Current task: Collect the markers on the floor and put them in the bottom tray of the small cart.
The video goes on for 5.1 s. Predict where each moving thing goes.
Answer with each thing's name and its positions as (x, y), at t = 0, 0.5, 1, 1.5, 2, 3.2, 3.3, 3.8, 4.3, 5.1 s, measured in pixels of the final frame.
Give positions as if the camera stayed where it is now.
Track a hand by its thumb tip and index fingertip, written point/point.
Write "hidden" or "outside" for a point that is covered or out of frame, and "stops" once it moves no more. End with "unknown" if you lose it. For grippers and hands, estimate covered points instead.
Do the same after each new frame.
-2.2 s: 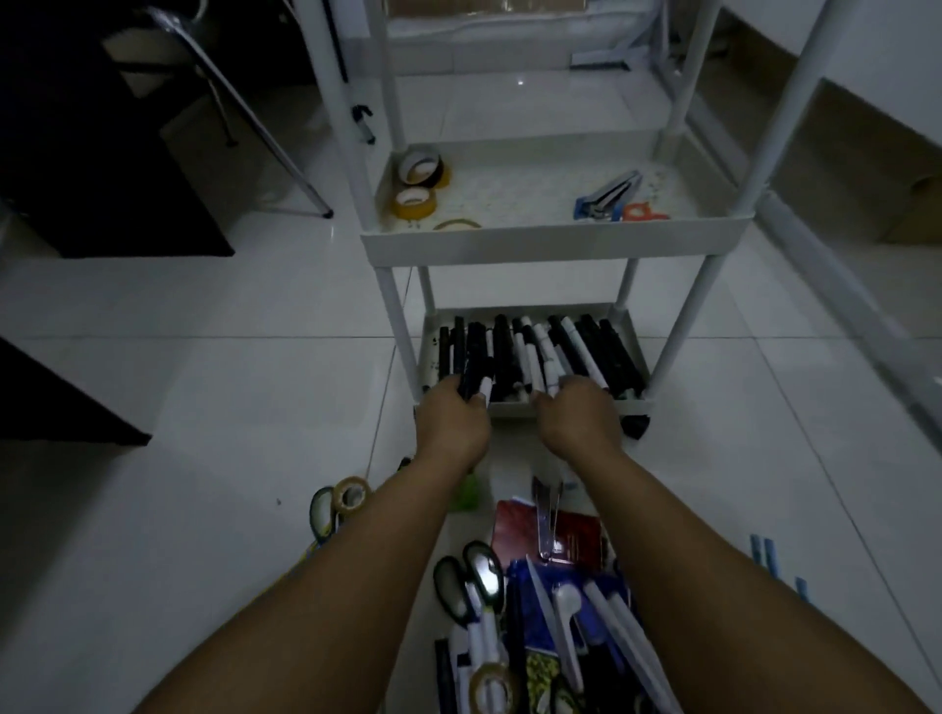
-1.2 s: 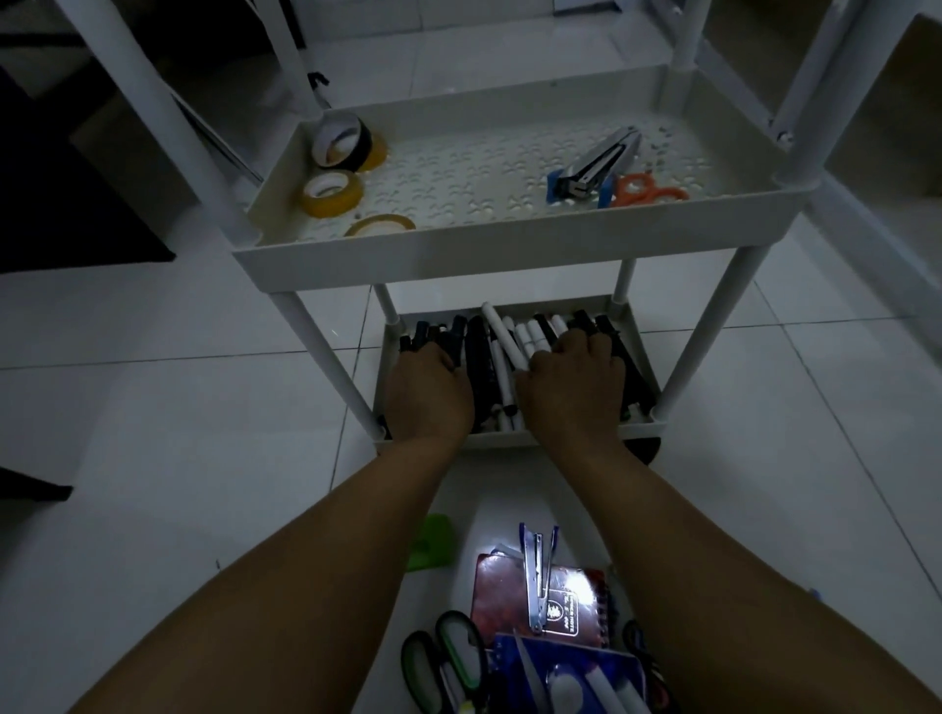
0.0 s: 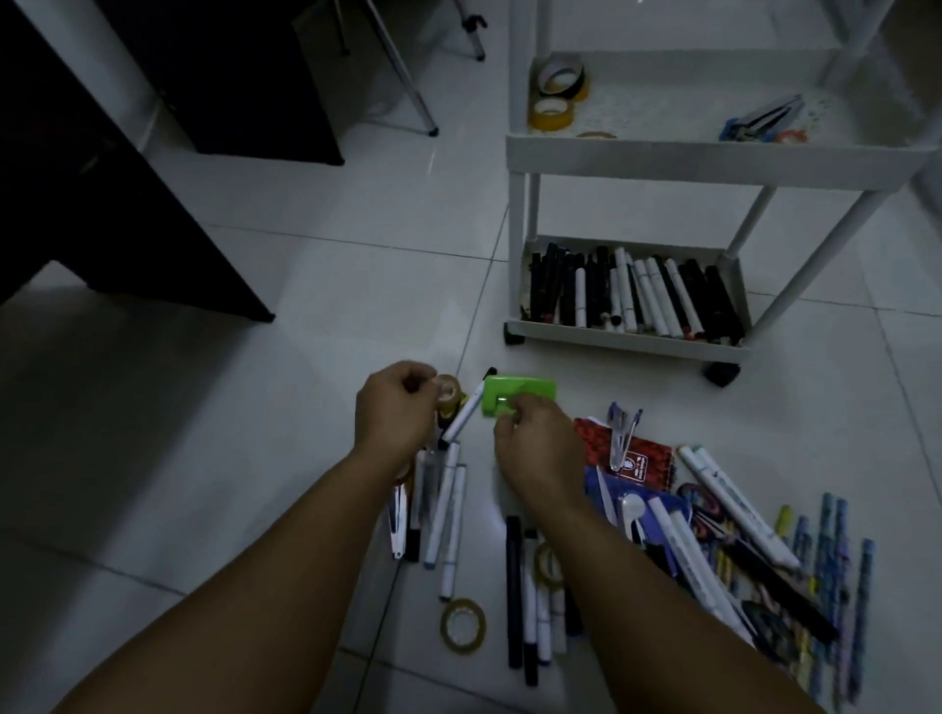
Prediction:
small bunch of white markers: (442, 504) (442, 504) (442, 504) (461, 456) (490, 421) (543, 360) (564, 335) (582, 272) (584, 270) (577, 286)
white marker: (453, 531) (453, 531) (474, 511) (545, 453) (584, 436) (638, 342) (646, 330) (644, 276) (654, 281) (647, 296)
left hand: (433, 379)/(437, 374) (407, 491)/(416, 478) (444, 486)/(441, 494) (458, 472)/(454, 466) (461, 431)/(463, 420) (541, 387)/(542, 371) (561, 362)/(565, 351) (585, 293)/(572, 258) (598, 286)/(568, 292) (594, 412)/(589, 393)
right hand: (507, 410)/(509, 401) (424, 516)/(463, 507) (461, 501)/(482, 509) (537, 461)/(541, 476) (573, 441)/(571, 462) (624, 362)/(639, 358) (634, 347)/(648, 341) (631, 292)/(646, 300) (637, 299)/(642, 313) (707, 407)/(712, 395)

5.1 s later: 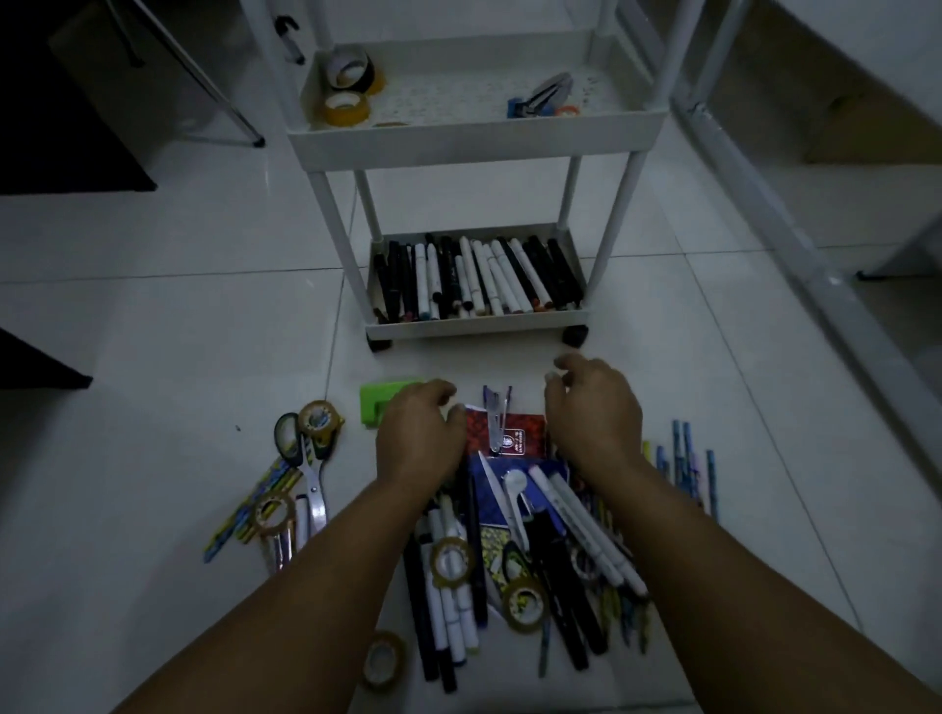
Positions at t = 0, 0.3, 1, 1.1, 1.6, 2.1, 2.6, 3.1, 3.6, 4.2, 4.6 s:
pair of white markers: (589, 530) (589, 530) (576, 506) (589, 487) (668, 453) (675, 438) (585, 370) (523, 253) (531, 245) (532, 249) (539, 269)
pair of white markers: (600, 450) (600, 450) (600, 450) (600, 450) (622, 466) (624, 454) (492, 336) (462, 290) (473, 276) (462, 260) (463, 274)
left hand: (459, 401)/(453, 384) (477, 460)/(482, 453) (513, 447)/(511, 430) (521, 439)/(522, 423) (601, 469)/(623, 443) (593, 451)/(602, 439) (489, 353)/(489, 346) (471, 276)/(449, 280) (483, 266)/(460, 251) (474, 269)/(457, 262) (393, 318)/(391, 300)
right hand: (556, 371)/(561, 359) (579, 473)/(578, 471) (576, 532)/(596, 542) (590, 512)/(601, 531) (659, 447)/(657, 458) (667, 425)/(656, 437) (574, 376)/(572, 369) (519, 274)/(530, 258) (534, 278)/(533, 263) (526, 296)/(529, 271) (485, 323)/(484, 298)

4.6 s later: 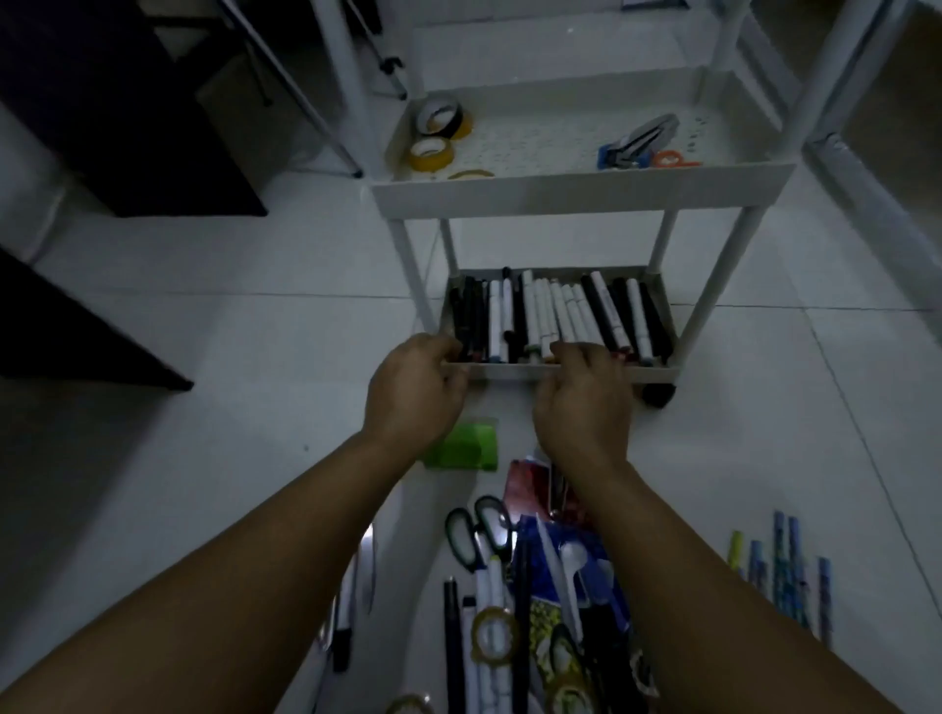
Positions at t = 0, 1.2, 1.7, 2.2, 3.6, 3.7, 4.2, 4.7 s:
bunch of white and black markers: hidden (357, 653) (427, 582) (469, 627) (425, 597) (432, 601) (432, 610) (474, 431)
pair of white markers: (493, 697) (493, 697) (493, 697) (493, 697) (469, 631) (474, 628) (505, 624) (571, 408)
brownish tape roll: (495, 636) (495, 636) (498, 631) (535, 544) stops
left hand: (460, 364)/(460, 344) (360, 579)/(341, 591) (431, 588)/(410, 602) (484, 617)/(461, 638) (447, 601)/(422, 605) (453, 615)/(426, 613) (437, 606)/(434, 626) (488, 398)/(482, 411)
right hand: (557, 376)/(558, 348) (473, 507)/(471, 494) (484, 658)/(482, 595) (531, 566)/(542, 528) (480, 650)/(491, 645) (483, 648)/(496, 638) (501, 596)/(518, 585) (574, 391)/(571, 393)

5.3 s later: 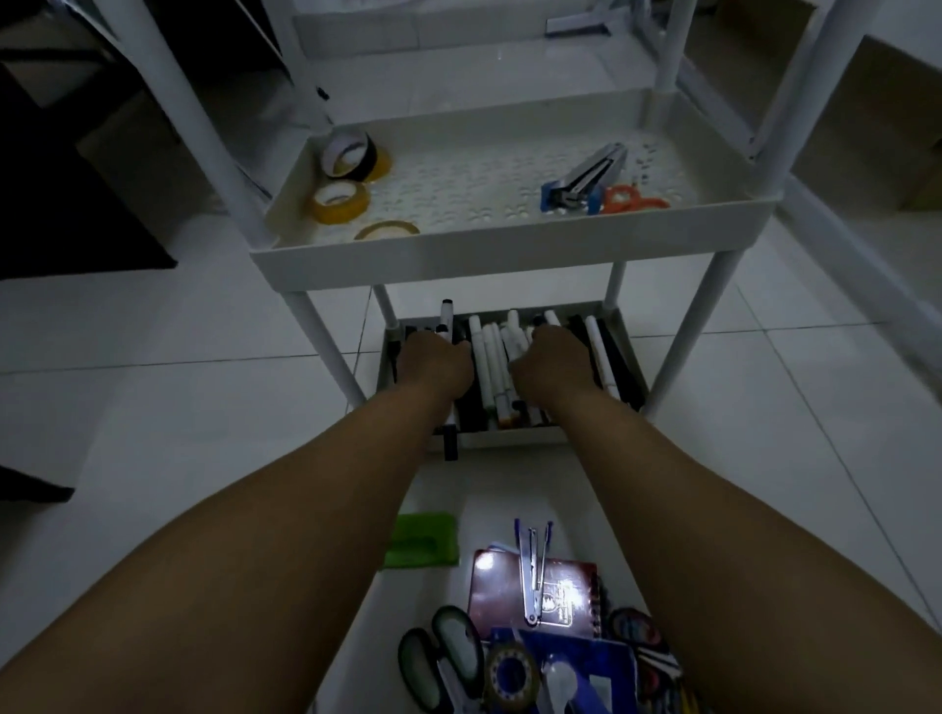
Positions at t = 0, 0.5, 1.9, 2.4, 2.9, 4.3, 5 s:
bunch of white and black markers: (447, 368) (443, 370) (429, 380) stops
pair of white markers: (520, 343) (523, 343) (514, 368) (514, 368) (514, 368) (514, 368) hidden
small bunch of black markers: outside outside outside outside (610, 699) (474, 419) (459, 356)
bunch of black markers: hidden hidden hidden outside outside (591, 489) (541, 364)
left hand: (465, 339)/(443, 343) (449, 330)/(406, 337) outside outside outside (487, 447)/(470, 437) (469, 360)/(439, 347)
right hand: (519, 364)/(533, 336) (541, 359)/(542, 365) outside outside (800, 705)/(791, 701) (560, 452)/(568, 439) (550, 345)/(564, 313)

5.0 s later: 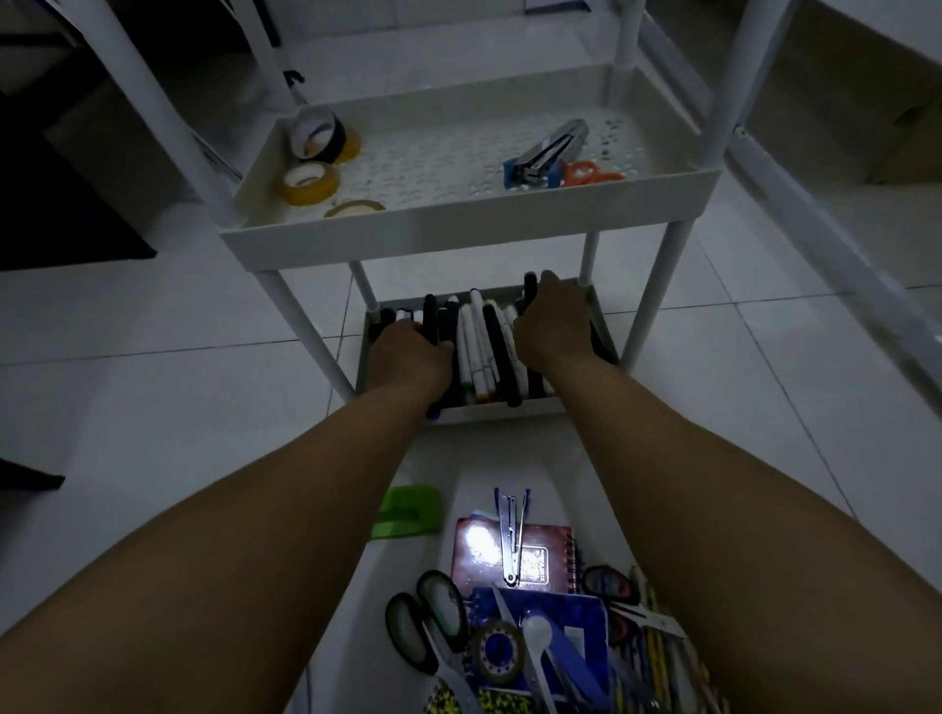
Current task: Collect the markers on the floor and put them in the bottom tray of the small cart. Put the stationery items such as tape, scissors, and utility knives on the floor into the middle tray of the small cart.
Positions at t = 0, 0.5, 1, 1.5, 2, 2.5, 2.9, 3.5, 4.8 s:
silver stapler with purple tips: (511, 536) (511, 536) (511, 536) (511, 536) (512, 520) (557, 483) (538, 267) (541, 175) (545, 163)
white and blue stapler: (555, 657) (555, 657) (555, 657) (555, 657) (555, 657) (558, 686) (535, 632) (418, 159) (454, 169)
left hand: (448, 338)/(419, 327) (425, 342)/(412, 334) (401, 447)/(409, 410) (391, 457)/(393, 443) (452, 625)/(465, 598) (526, 685)/(587, 628) (532, 661)/(548, 570) (410, 197)/(375, 101) (337, 397)/(353, 370)
right hand: (525, 321)/(539, 290) (495, 354)/(505, 343) (508, 367)/(512, 362) (524, 438)/(527, 417) (510, 541)/(531, 524) (561, 506)/(560, 474) (570, 304)/(568, 243) (613, 194)/(564, 170) (484, 410)/(479, 364)

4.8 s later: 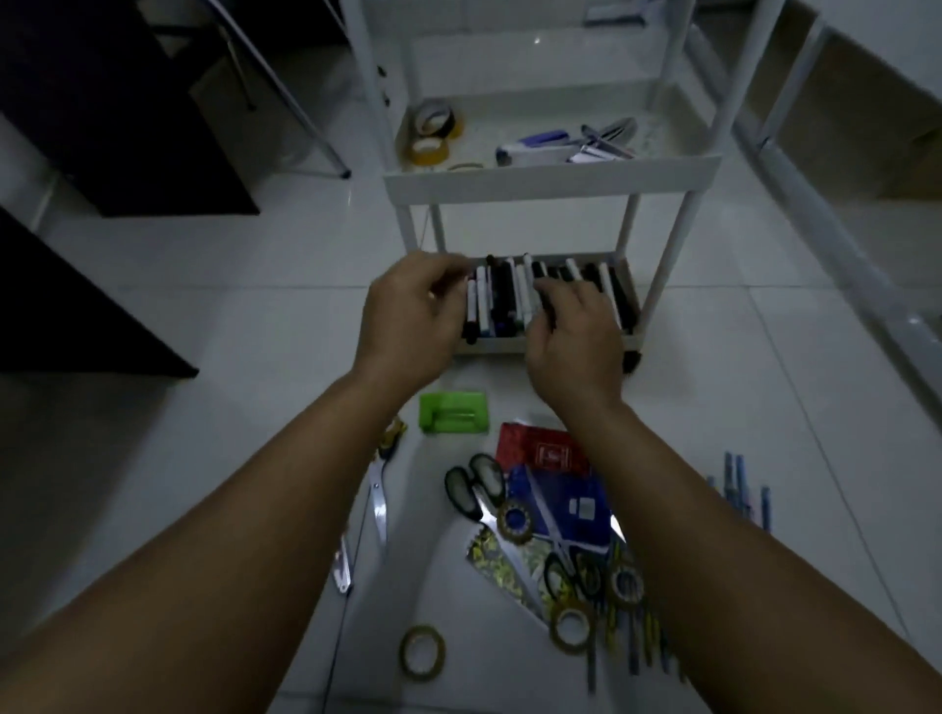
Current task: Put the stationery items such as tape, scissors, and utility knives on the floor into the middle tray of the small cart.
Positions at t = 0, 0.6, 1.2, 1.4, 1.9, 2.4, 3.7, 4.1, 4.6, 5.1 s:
yellowish tape roll: (384, 421) (384, 421) (383, 423) (392, 415) (462, 222) (425, 166) hidden (422, 154) stops
thin yellowish tape roll: hidden (326, 496) (338, 494) (340, 482) (400, 373) (393, 324) hidden (448, 149) stops
brownish tape roll: (515, 521) (515, 521) (515, 521) (515, 521) (515, 521) (515, 521) (515, 521) (515, 521) (515, 518) (499, 489)
yellowish tape roll: (571, 626) (571, 626) (571, 626) (571, 626) (571, 626) (571, 626) (571, 626) (571, 626) (571, 626) (563, 598)
left hand: (458, 280)/(468, 266) (336, 493)/(325, 475) (353, 500)/(335, 469) (351, 483)/(345, 464) (415, 389)/(402, 343) (408, 349)/(403, 326) (475, 140)/(471, 141) (495, 344)/(499, 333) (532, 534)/(520, 486) (509, 508)/(505, 462)
right hand: (545, 309)/(543, 281) (403, 478)/(398, 458) (390, 441)/(385, 421) (399, 427)/(400, 418) (459, 249)/(464, 230) (440, 149)/(439, 170) (530, 241)/(537, 180) (578, 364)/(578, 329) (554, 556)/(572, 552) (550, 617)/(552, 569)

